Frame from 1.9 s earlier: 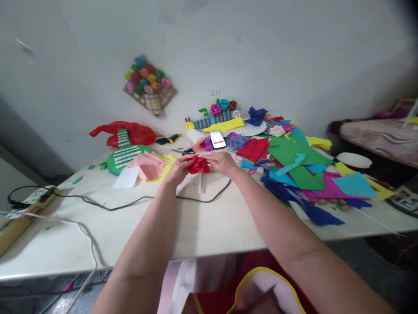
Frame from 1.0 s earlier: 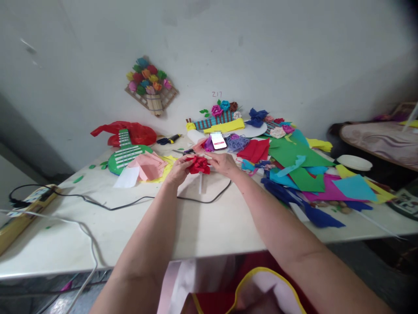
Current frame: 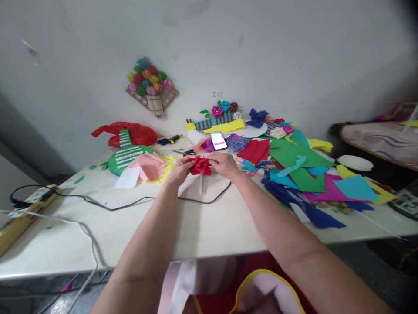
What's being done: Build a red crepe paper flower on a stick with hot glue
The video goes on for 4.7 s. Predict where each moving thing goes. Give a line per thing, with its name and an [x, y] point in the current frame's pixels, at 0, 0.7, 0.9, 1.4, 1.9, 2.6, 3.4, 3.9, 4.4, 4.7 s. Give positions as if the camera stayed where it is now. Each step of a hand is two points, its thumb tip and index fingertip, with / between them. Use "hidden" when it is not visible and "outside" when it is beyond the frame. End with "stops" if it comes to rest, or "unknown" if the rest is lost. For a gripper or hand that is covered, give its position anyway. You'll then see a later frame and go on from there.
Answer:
red crepe paper flower: [201, 166] [200, 165] [201, 165] [200, 165] [198, 164] [195, 162] stops
white hot glue gun: hidden hidden hidden hidden [212, 168] [212, 168] [209, 167] [222, 149] [219, 152] [219, 152]
left hand: [197, 162]/[198, 157] [197, 162]/[198, 157] [197, 162]/[197, 158] [196, 162]/[197, 155] [194, 161]/[194, 156] [191, 159]/[190, 153] [192, 158]/[190, 153] [192, 158]/[192, 154] [192, 162]/[193, 155] [192, 162]/[194, 156]
right hand: [210, 160]/[202, 159] [209, 159]/[204, 159] [209, 159]/[203, 157] [208, 159]/[204, 156] [212, 159]/[213, 160] [237, 161]/[235, 160] [216, 171]/[212, 166] [219, 158]/[219, 157] [216, 162]/[220, 163] [216, 163]/[220, 164]

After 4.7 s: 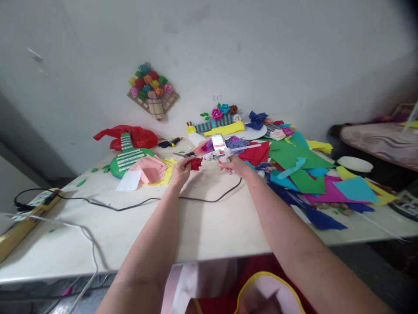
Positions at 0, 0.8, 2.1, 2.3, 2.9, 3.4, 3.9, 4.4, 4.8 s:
red crepe paper flower: [195, 164] [196, 165] [196, 164] [196, 164] [199, 168] [202, 169] stops
right hand: [217, 165]/[220, 166] [217, 166]/[221, 167] [219, 164]/[224, 165] [219, 164]/[224, 165] [216, 156]/[218, 159] [212, 158]/[214, 162] [211, 158]/[214, 163] [213, 156]/[215, 161] [213, 156]/[215, 155]

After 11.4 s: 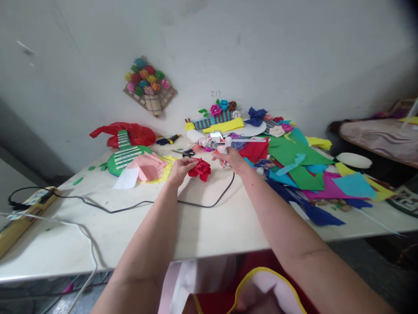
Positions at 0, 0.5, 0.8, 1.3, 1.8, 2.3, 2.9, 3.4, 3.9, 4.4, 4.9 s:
white hot glue gun: [218, 144] [220, 150] [221, 151] [220, 152] [220, 153] [220, 153] [224, 145] [216, 163] [212, 164] hidden hidden
right hand: [211, 155]/[216, 157] [216, 159]/[222, 161] [216, 161]/[223, 162] [215, 161]/[223, 162] [216, 161]/[224, 161] [215, 162]/[225, 161] [218, 156]/[225, 157] [221, 168]/[215, 161] [215, 164]/[213, 160] [206, 161]/[208, 164] [205, 162]/[207, 165]

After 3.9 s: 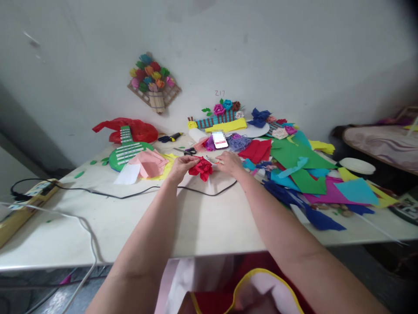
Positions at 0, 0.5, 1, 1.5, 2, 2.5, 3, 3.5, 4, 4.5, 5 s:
right hand: [217, 163]/[215, 160] [207, 160]/[210, 164] [207, 161]/[208, 164] [208, 162]/[209, 164] [208, 161]/[209, 163] [208, 160]/[206, 160] [208, 162]/[206, 162] [208, 163]/[206, 163] [211, 162]/[209, 163] [209, 161]/[214, 165] [208, 160]/[215, 164]

